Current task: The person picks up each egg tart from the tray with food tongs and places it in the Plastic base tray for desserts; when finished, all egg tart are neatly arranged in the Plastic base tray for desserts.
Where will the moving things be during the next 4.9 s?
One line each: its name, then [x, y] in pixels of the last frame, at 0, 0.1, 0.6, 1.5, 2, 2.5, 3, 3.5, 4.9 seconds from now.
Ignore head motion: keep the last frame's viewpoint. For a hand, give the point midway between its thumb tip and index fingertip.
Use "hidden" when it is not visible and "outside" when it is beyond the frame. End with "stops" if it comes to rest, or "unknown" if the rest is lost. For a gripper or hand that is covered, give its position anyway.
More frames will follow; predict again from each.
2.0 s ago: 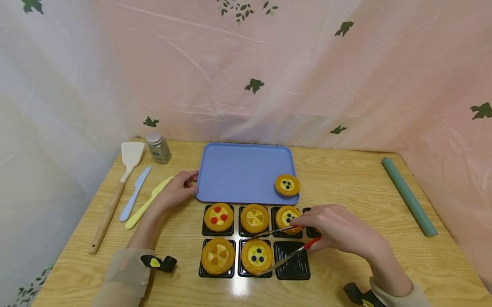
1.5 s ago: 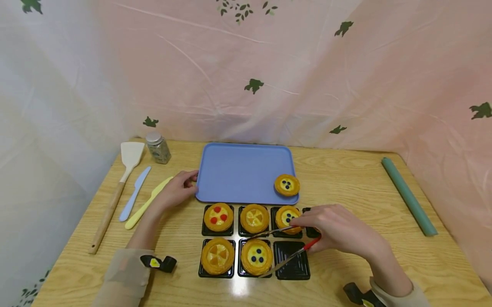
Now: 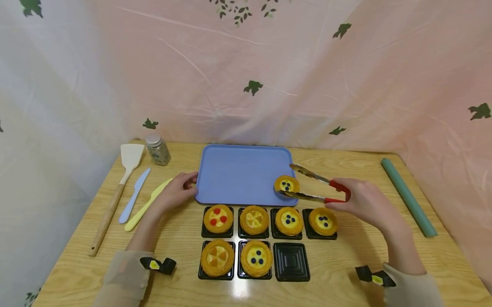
metal food tongs with red handles: [317, 188] [318, 188] [317, 189] [317, 190] [317, 190] [316, 191] [315, 191] [315, 190] [323, 216]
egg tart with three blueberries: [287, 186] [287, 186] [287, 186] [287, 186] [287, 186] [287, 187] [287, 187] [287, 186] [286, 218]
right hand: [330, 196] [330, 196] [329, 198] [328, 197] [327, 198] [327, 198] [327, 198] [327, 197] [337, 219]

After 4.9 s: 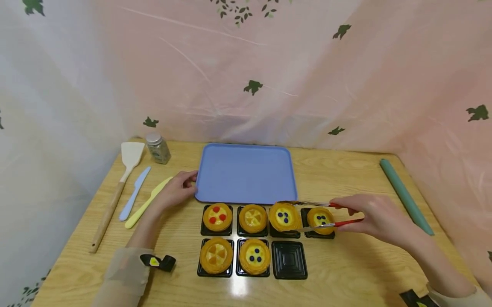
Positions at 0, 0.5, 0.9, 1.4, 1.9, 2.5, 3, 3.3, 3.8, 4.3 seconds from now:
metal food tongs with red handles: [321, 216] [331, 240] [327, 246] [326, 246] [325, 245] [325, 244] [325, 244] [324, 246] [328, 226] [331, 168]
egg tart with three blueberries: [284, 217] [295, 250] [293, 258] stops
right hand: [335, 218] [345, 238] [339, 243] [338, 243] [338, 242] [337, 242] [337, 243] [338, 243] [339, 225] [342, 179]

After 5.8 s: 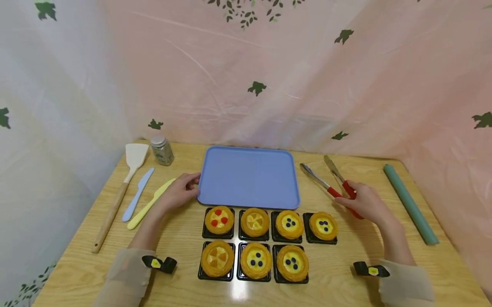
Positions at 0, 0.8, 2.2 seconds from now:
right hand: [338, 194] [339, 205] unknown

